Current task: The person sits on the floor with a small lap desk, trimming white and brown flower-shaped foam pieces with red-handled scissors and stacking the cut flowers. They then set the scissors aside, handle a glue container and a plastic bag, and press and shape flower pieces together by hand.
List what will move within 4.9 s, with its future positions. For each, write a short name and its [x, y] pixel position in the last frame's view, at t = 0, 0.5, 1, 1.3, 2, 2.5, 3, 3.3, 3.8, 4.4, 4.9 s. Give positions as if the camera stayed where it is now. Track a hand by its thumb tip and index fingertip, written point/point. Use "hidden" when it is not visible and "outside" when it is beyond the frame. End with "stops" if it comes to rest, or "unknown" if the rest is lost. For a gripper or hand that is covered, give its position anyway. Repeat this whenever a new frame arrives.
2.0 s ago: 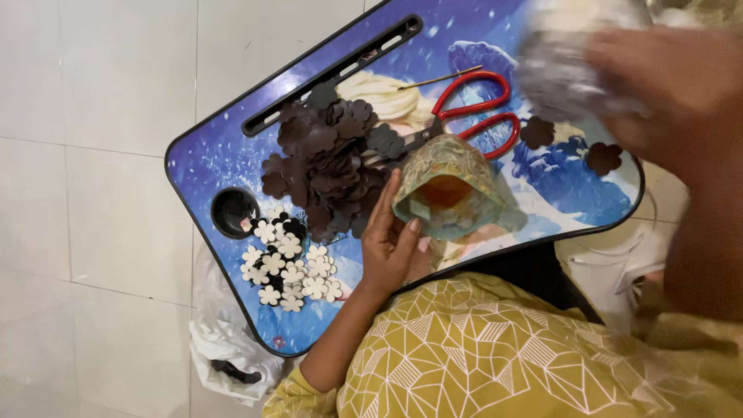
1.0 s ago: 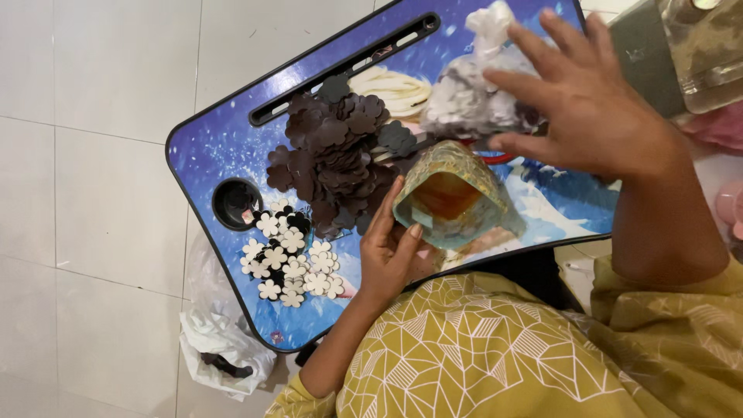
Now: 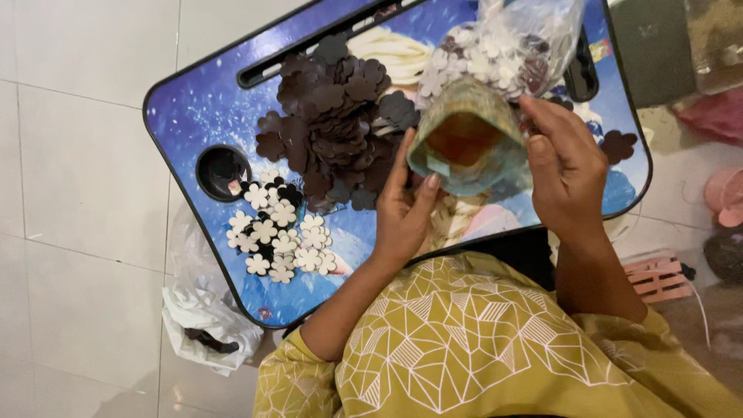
pale green glue container: [469, 142] [472, 128] [479, 120] stops
small white-and-black flower piece: hidden hidden hidden hidden hidden hidden [317, 232] [344, 231] [401, 214] [411, 217] [404, 219]
left hand: [435, 179]/[411, 130] [428, 173]/[401, 123] [290, 225]/[286, 219] [300, 241]/[288, 233] [308, 238]/[297, 235] [319, 247]/[301, 232] [315, 245]/[305, 239] [338, 239]/[328, 218] [389, 221]/[385, 194] stops
right hand: [531, 133]/[529, 99] [527, 137]/[533, 103] [535, 146]/[541, 122] [466, 181]/[484, 149] [414, 189]/[447, 140] [418, 184]/[454, 139] [423, 186]/[461, 147] [444, 201]/[477, 172] [449, 221]/[475, 203] [428, 230]/[410, 220] [431, 230]/[412, 222]

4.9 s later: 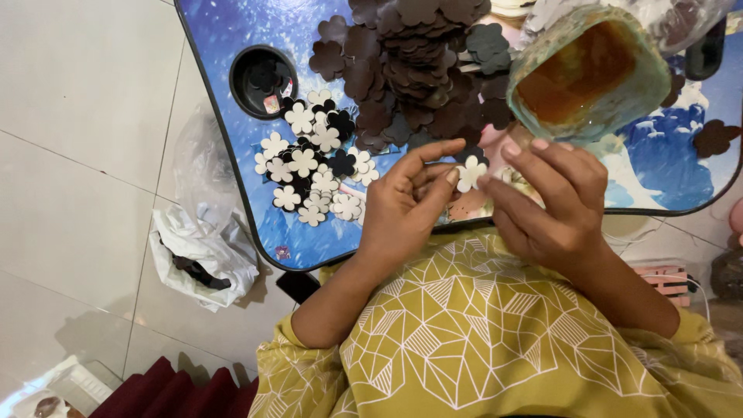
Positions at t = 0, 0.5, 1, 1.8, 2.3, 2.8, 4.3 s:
small white-and-black flower piece: [471, 174] [474, 190] [526, 179] [549, 187] [477, 215] [469, 202] [454, 198]
left hand: [454, 179]/[458, 147] [455, 184]/[464, 157] [436, 171]/[438, 152] [468, 181]/[465, 172] [433, 182]/[436, 181] [439, 189]/[444, 187] [455, 207]/[448, 187]
right hand: [501, 191]/[486, 178] [491, 186]/[503, 180] [537, 182]/[550, 175] [560, 189]/[591, 167] [500, 213]/[501, 170] [492, 200]/[487, 160] [474, 197]/[473, 160]

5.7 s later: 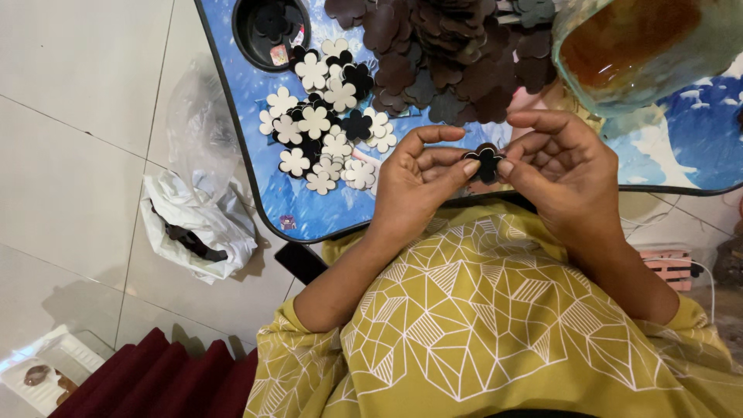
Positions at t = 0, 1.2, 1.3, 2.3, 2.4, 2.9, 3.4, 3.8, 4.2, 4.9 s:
left hand: [468, 166]/[458, 133] [478, 175]/[469, 129] [476, 172]/[466, 127] [474, 164]/[465, 130] [474, 164]/[466, 129] [462, 159]/[462, 130] [471, 168]/[464, 131] [474, 173]/[462, 129] [479, 176]/[466, 122] [485, 173]/[459, 109]

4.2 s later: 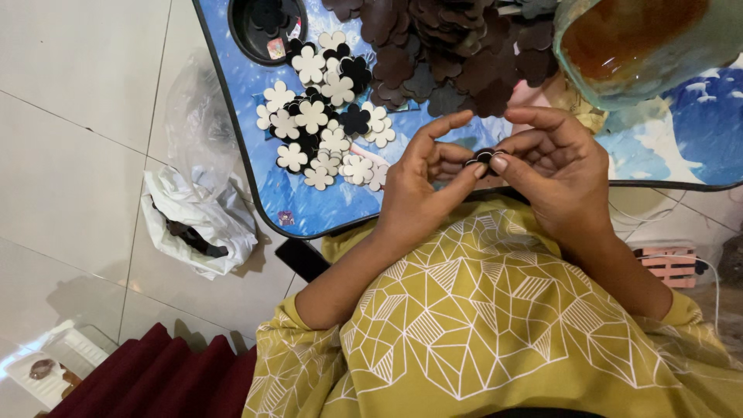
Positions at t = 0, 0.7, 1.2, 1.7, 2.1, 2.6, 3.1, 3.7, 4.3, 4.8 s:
small white-and-black flower piece: [483, 160] [487, 153] [487, 153] [488, 152] [488, 162] [428, 105] outside stops
brown flower piece: [484, 156] [488, 148] [488, 147] [490, 148] [488, 158] [431, 101] outside outside stops
left hand: [478, 171]/[465, 116] [484, 167]/[457, 102] [472, 156]/[447, 97] [478, 160]/[462, 99] [483, 178]/[471, 104] [418, 115]/[387, 53] [337, 16]/outside [367, 136]/[351, 106] [355, 114]/[353, 104] [399, 126]/[400, 107]
right hand: [498, 160]/[511, 114] [502, 156]/[519, 115] [497, 161]/[511, 113] [497, 156]/[513, 101] [502, 148]/[512, 105] [511, 140]/[511, 104] [515, 156]/[512, 133] [587, 127]/[603, 112] [547, 106]/[600, 66] [552, 100]/[599, 66]

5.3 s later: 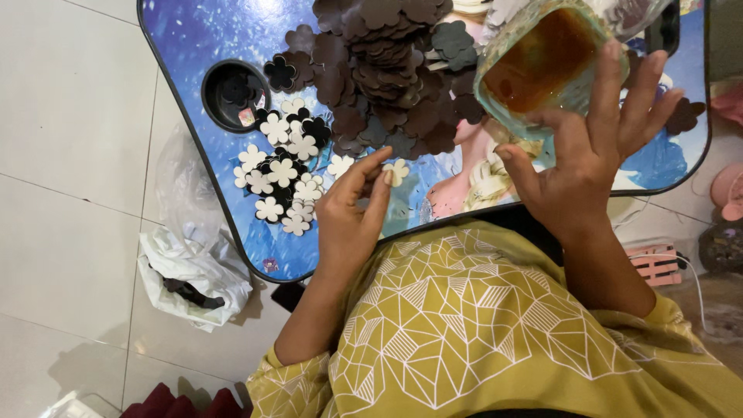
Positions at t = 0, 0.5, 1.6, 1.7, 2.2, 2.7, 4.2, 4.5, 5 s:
small white-and-black flower piece: [396, 173] [418, 175] [435, 191] [436, 191] [444, 204] [473, 194] [434, 209] stops
left hand: [386, 177]/[384, 150] [408, 179]/[400, 143] [421, 188]/[407, 139] [422, 188]/[408, 139] [429, 199]/[424, 164] [425, 149]/[420, 130] [415, 208]/[417, 165] [409, 203]/[415, 163] [422, 207]/[409, 157]
right hand: [502, 145]/[541, 121] [490, 187]/[512, 173] [460, 194]/[442, 185] [457, 193]/[440, 184] [459, 195]/[466, 181] [490, 191]/[502, 172] [457, 204]/[452, 174] stops

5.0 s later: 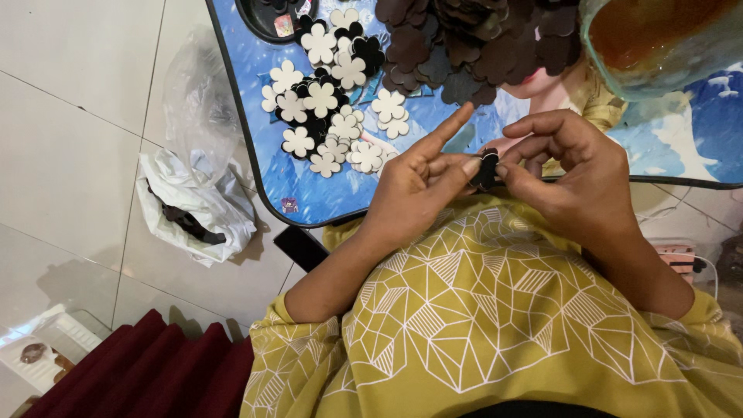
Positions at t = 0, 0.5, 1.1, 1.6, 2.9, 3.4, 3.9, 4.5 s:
left hand: [472, 168]/[466, 107] [471, 170]/[457, 102] [474, 171]/[459, 105] [474, 171]/[457, 105] [470, 172]/[446, 97] [469, 176]/[449, 100] stops

